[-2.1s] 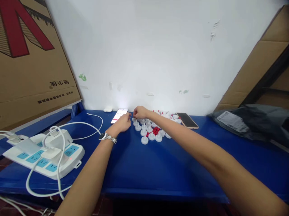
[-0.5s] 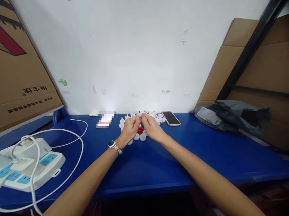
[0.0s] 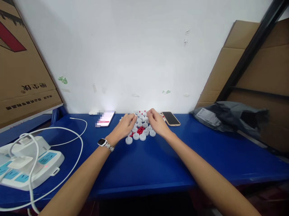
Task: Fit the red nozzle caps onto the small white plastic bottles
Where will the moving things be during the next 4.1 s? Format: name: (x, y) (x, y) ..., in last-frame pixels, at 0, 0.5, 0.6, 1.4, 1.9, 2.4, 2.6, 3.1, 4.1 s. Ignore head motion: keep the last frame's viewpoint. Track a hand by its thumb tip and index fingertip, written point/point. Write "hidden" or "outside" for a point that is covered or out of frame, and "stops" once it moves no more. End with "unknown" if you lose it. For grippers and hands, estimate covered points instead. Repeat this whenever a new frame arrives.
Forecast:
white plastic nozzle top: (129, 140) (129, 140) (129, 140) (129, 140) (127, 138) (128, 134) (128, 134) hidden hidden
white plastic nozzle top: (153, 133) (153, 133) (153, 133) (147, 137) (147, 139) (145, 137) (145, 137) stops
left hand: (136, 116)/(133, 123) (137, 126)/(136, 126) (135, 126)/(134, 127) (132, 134)/(129, 133) (126, 136)/(127, 136) (131, 131)/(129, 130) (134, 127)/(133, 126) (137, 131)/(139, 132) (138, 125)/(139, 127)
right hand: (148, 113)/(148, 117) (146, 117)/(146, 117) (145, 117)/(146, 117) (150, 137)/(147, 134) (149, 137)/(147, 137) (146, 136)/(145, 134) (150, 131)/(149, 129) (150, 135)/(147, 134) (145, 118)/(145, 116)

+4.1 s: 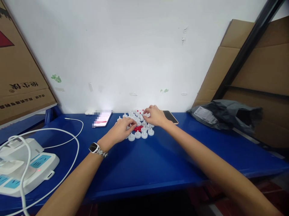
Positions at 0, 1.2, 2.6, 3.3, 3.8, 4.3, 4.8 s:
left hand: (137, 125)/(137, 127) (140, 121)/(138, 123) (125, 112)/(126, 120) (142, 125)/(140, 127) (149, 123)/(146, 125) (145, 120)/(146, 119) (139, 115)/(137, 123)
right hand: (144, 117)/(144, 115) (140, 113)/(142, 120) (152, 108)/(154, 121) (156, 125)/(158, 126) (156, 122)/(158, 120) (158, 117)/(158, 118) (141, 113)/(143, 120)

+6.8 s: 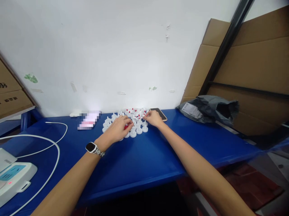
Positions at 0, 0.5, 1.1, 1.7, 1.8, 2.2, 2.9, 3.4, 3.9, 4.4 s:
white plastic nozzle top: hidden hidden hidden hidden hidden hidden (132, 116) (128, 116) (126, 113) (129, 114)
left hand: (134, 124)/(132, 127) (131, 119)/(129, 125) (129, 112)/(128, 123) (130, 123)/(128, 127) (130, 123)/(129, 126) (132, 124)/(131, 127) (132, 122)/(131, 115) (130, 119)/(132, 112) (127, 111)/(130, 111) (126, 111)/(131, 114)
right hand: (144, 118)/(146, 118) (132, 116)/(135, 118) (134, 115)/(134, 117) (145, 113)/(146, 113) (147, 114)/(147, 113) (145, 119)/(145, 119) (137, 111)/(139, 113) (130, 112)/(134, 121) (129, 108)/(134, 119) (132, 110)/(133, 121)

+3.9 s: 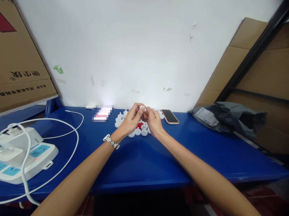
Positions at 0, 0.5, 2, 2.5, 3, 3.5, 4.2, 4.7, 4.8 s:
white plastic nozzle top: hidden hidden hidden hidden (140, 114) (143, 113) (130, 105) (139, 111) (141, 112)
left hand: (145, 108)/(146, 108) (143, 107)/(146, 111) (144, 114)/(145, 115) (140, 113)/(141, 115) (143, 117)/(145, 110) (147, 117)/(147, 110) (128, 99)/(133, 103) (142, 114)/(141, 109) (144, 115)/(142, 109)
right hand: (147, 105)/(149, 117) (148, 107)/(147, 118) (154, 134)/(153, 133) (144, 113)/(147, 111) (141, 113)/(144, 117) (146, 110)/(150, 116) (153, 106)/(152, 116) (144, 110)/(143, 112) (145, 110)/(144, 111)

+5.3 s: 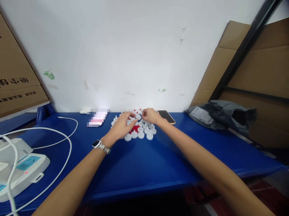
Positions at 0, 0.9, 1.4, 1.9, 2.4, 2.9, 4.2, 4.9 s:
white plastic nozzle top: hidden (133, 115) (135, 113) (137, 115) (126, 108) (137, 112) hidden hidden
left hand: (137, 120)/(136, 118) (136, 121)/(136, 111) (137, 117)/(138, 111) (140, 118)/(140, 113) (129, 110)/(129, 107) (135, 118)/(133, 111) (138, 119)/(140, 111) (135, 117)/(134, 112)
right hand: (144, 118)/(143, 118) (136, 115)/(137, 115) (140, 110)/(141, 119) (140, 109)/(141, 121) (136, 114)/(138, 122) (138, 110)/(139, 111) (137, 110)/(139, 119) (135, 113)/(135, 119)

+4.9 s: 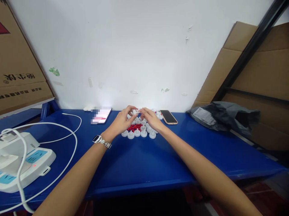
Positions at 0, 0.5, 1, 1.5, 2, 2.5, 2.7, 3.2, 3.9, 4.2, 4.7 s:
white plastic nozzle top: hidden hidden hidden (131, 116) (141, 114) (133, 112) (135, 113) (139, 112) hidden hidden hidden
white plastic nozzle top: hidden hidden hidden hidden hidden hidden hidden (128, 117) (129, 118) (129, 118) (136, 114)
left hand: (139, 115)/(138, 110) (134, 114)/(132, 112) (136, 120)/(136, 119) (136, 117)/(134, 111) (144, 118)/(145, 111) (136, 114)/(135, 110) (138, 116)/(136, 110) (134, 116)/(132, 115) (135, 117)/(133, 117) (135, 117)/(133, 116) (140, 116)/(141, 110)
right hand: (139, 111)/(139, 117) (140, 111)/(140, 111) (137, 110)/(138, 108) (140, 104)/(141, 107) (143, 108)/(143, 118) (138, 115)/(139, 119) (137, 110)/(137, 113) (138, 109)/(137, 109) (140, 111)/(142, 111) (142, 110)/(143, 109) (140, 113)/(139, 113)

